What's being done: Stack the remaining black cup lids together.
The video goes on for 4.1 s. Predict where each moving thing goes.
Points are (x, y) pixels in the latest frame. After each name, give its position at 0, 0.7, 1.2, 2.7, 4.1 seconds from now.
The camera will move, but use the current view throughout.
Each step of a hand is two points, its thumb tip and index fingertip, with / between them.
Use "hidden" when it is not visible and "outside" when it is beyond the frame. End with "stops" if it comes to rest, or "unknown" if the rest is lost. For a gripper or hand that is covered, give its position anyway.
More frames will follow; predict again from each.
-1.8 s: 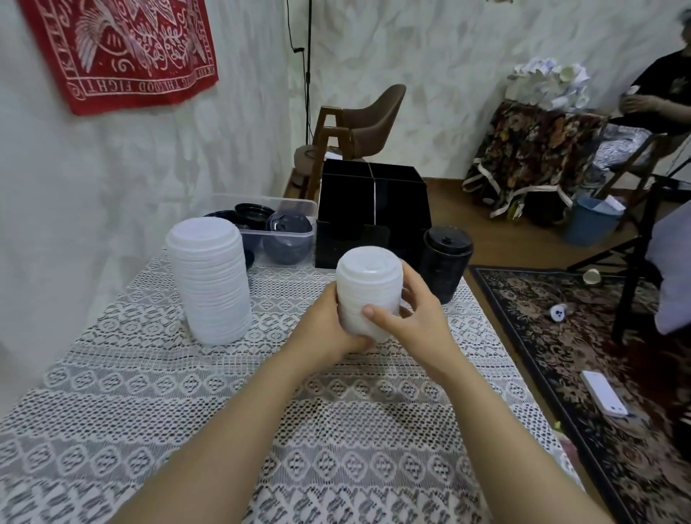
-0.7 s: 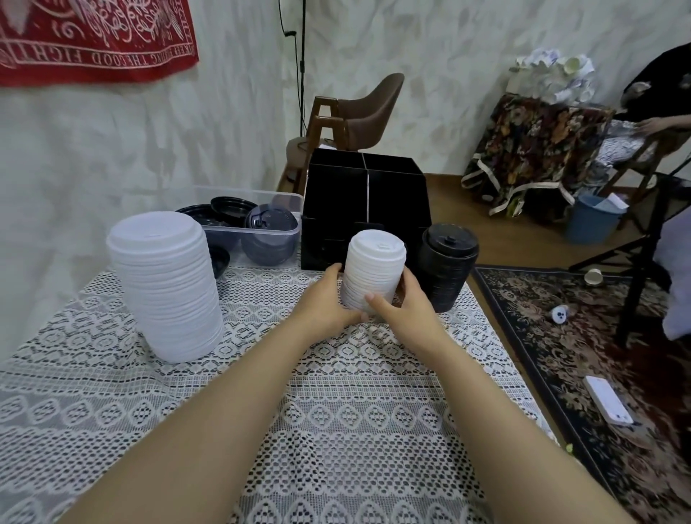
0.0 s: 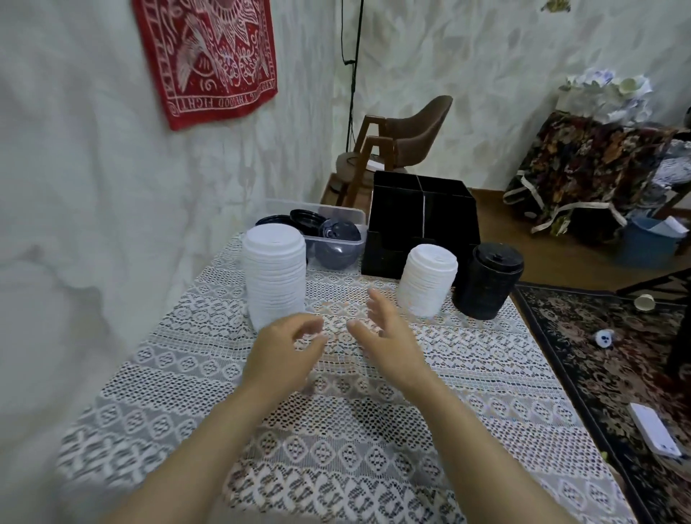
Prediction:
tall stack of white cup lids: (274, 277) (274, 278) (312, 270) (371, 260) (371, 260)
white cup lid: hidden hidden (262, 278) (262, 278) (322, 315)
black cup lid: hidden hidden (264, 291) (264, 291) (321, 304)
black cup lid: hidden hidden (278, 262) (278, 262) (343, 340)
left hand: (325, 336)/(326, 318) (284, 324)/(263, 287) (317, 314)/(302, 281) (337, 307)/(334, 275) (326, 326)/(342, 335)
right hand: (346, 316)/(368, 280) (267, 322)/(291, 284) (309, 307)/(329, 275) (359, 317)/(380, 282) (314, 381)/(354, 312)

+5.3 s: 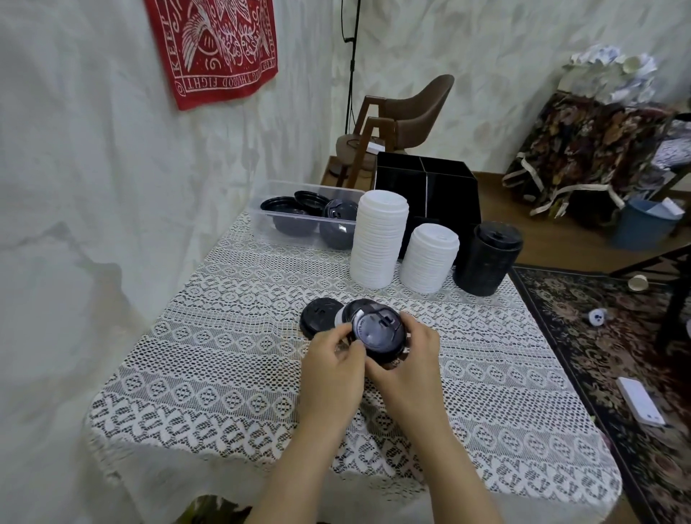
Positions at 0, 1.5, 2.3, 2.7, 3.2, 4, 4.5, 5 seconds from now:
white cup lid: (343, 318) (359, 328) stops
black cup lid: (379, 331) (359, 383) (360, 382) (361, 383) (344, 391) hidden hidden hidden
black cup lid: (364, 313) (409, 348) (410, 351) (413, 349) (367, 376) stops
left hand: (358, 334)/(355, 314) (359, 403)/(364, 334) (369, 407)/(350, 323) (361, 410)/(350, 324) (351, 411)/(349, 322) (332, 335)/(320, 282) (331, 339)/(315, 293) (333, 329)/(308, 277)
right hand: (356, 355)/(398, 308) (402, 375)/(421, 311) (396, 361)/(433, 303) (394, 363)/(426, 308) (368, 413)/(354, 343) (360, 408)/(356, 342) stops

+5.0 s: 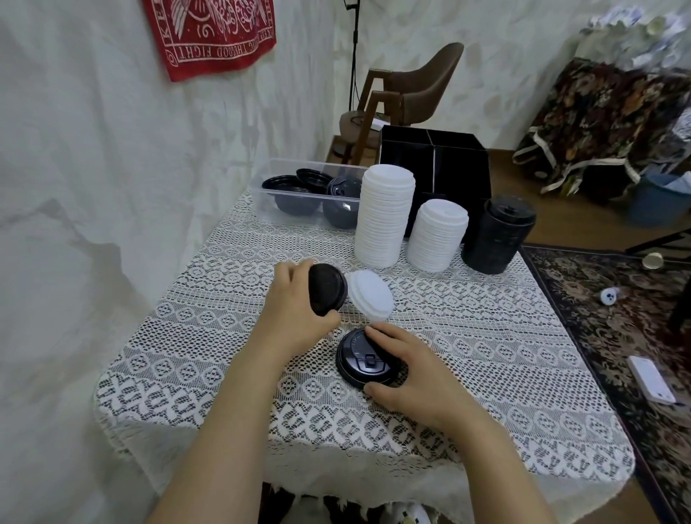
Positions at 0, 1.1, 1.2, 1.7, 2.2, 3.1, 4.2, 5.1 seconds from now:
black cup lid: (326, 288) (310, 337) (309, 336) (368, 349) (366, 352) (367, 354) (382, 345) (470, 277)
left hand: (338, 308)/(311, 256) (323, 363)/(302, 299) (315, 361)/(304, 300) (372, 376)/(371, 306) (361, 382)/(368, 315) (350, 375)/(357, 326) (361, 369)/(370, 319) (456, 311)/(458, 259)
right hand: (364, 386)/(363, 320) (355, 385)/(366, 317) (355, 386)/(365, 317) (365, 395)/(385, 304) (372, 381)/(376, 318) (369, 382)/(376, 318) (376, 378)/(385, 314) (460, 309)/(476, 260)

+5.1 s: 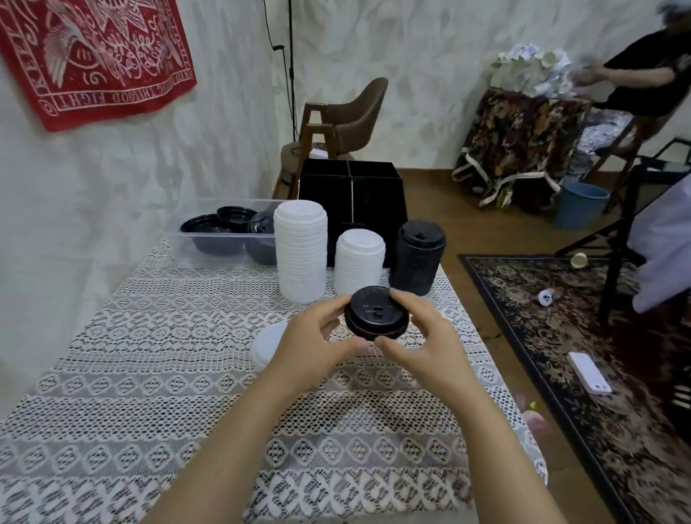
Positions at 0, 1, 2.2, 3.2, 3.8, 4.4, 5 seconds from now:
white cup lid: (270, 345) (270, 345) (270, 345) (281, 344) (275, 344) (287, 350) (291, 347)
black cup lid: (377, 309) (426, 221) (425, 229) stops
left hand: (369, 344)/(362, 293) (414, 234)/(413, 206) (414, 240)/(409, 216) (287, 353)/(275, 303) (257, 351)/(255, 314) (276, 358)/(271, 319) (273, 354)/(272, 318)
right hand: (374, 341)/(386, 290) (424, 242)/(432, 211) (421, 244)/(429, 224) (293, 351)/(294, 310) (295, 356)/(294, 353) (298, 368)/(295, 328) (290, 370)/(293, 331)

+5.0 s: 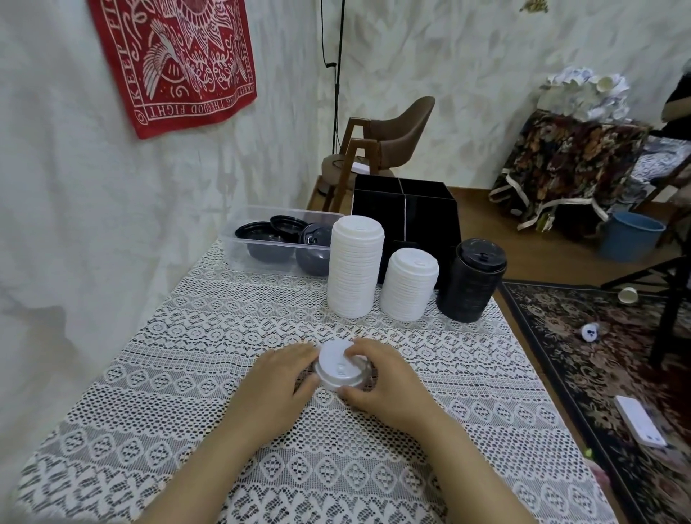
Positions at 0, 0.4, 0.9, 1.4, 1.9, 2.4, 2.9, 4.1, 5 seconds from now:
white cup lid: (342, 364) (408, 274) (412, 258) stops
right hand: (339, 387)/(342, 347) (399, 304)/(407, 267) (410, 273)/(414, 243) (403, 267)/(411, 249) (402, 268)/(421, 242) (401, 263)/(417, 244) (404, 266)/(414, 247) (422, 271)/(409, 248) (397, 301)/(392, 267)

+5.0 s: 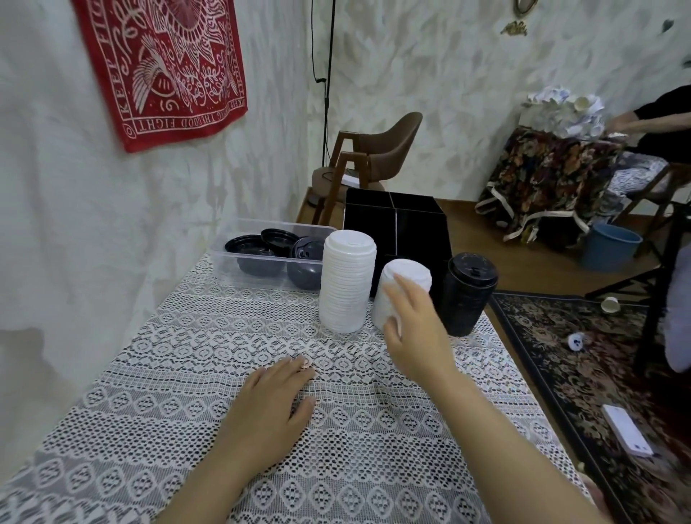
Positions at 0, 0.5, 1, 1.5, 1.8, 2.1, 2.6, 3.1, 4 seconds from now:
clear plastic bin: (273, 254) (273, 254) (273, 254) (269, 254) (258, 257) (234, 266) (203, 341) (190, 377) (201, 385)
bunch of black cup lids: (288, 252) (288, 252) (288, 252) (281, 244) (270, 247) (247, 252) (227, 324) (215, 358) (220, 359)
black cup lid: (248, 246) (248, 246) (248, 246) (247, 243) (235, 245) (199, 253) (150, 321) (129, 358) (138, 343)
left hand: (317, 386)/(316, 350) (273, 375)/(267, 341) (245, 296)/(247, 266) (235, 262)/(242, 248) (211, 257)/(220, 256) (178, 272)/(187, 268) (108, 393)/(135, 360) (75, 450)/(103, 409) (202, 362)/(184, 314)
right hand: (389, 316)/(384, 282) (313, 374)/(310, 347) (281, 294)/(278, 258) (286, 270)/(280, 249) (279, 270)/(269, 249) (256, 279)/(244, 263) (234, 385)/(209, 359) (211, 436)/(182, 412) (222, 426)/(214, 333)

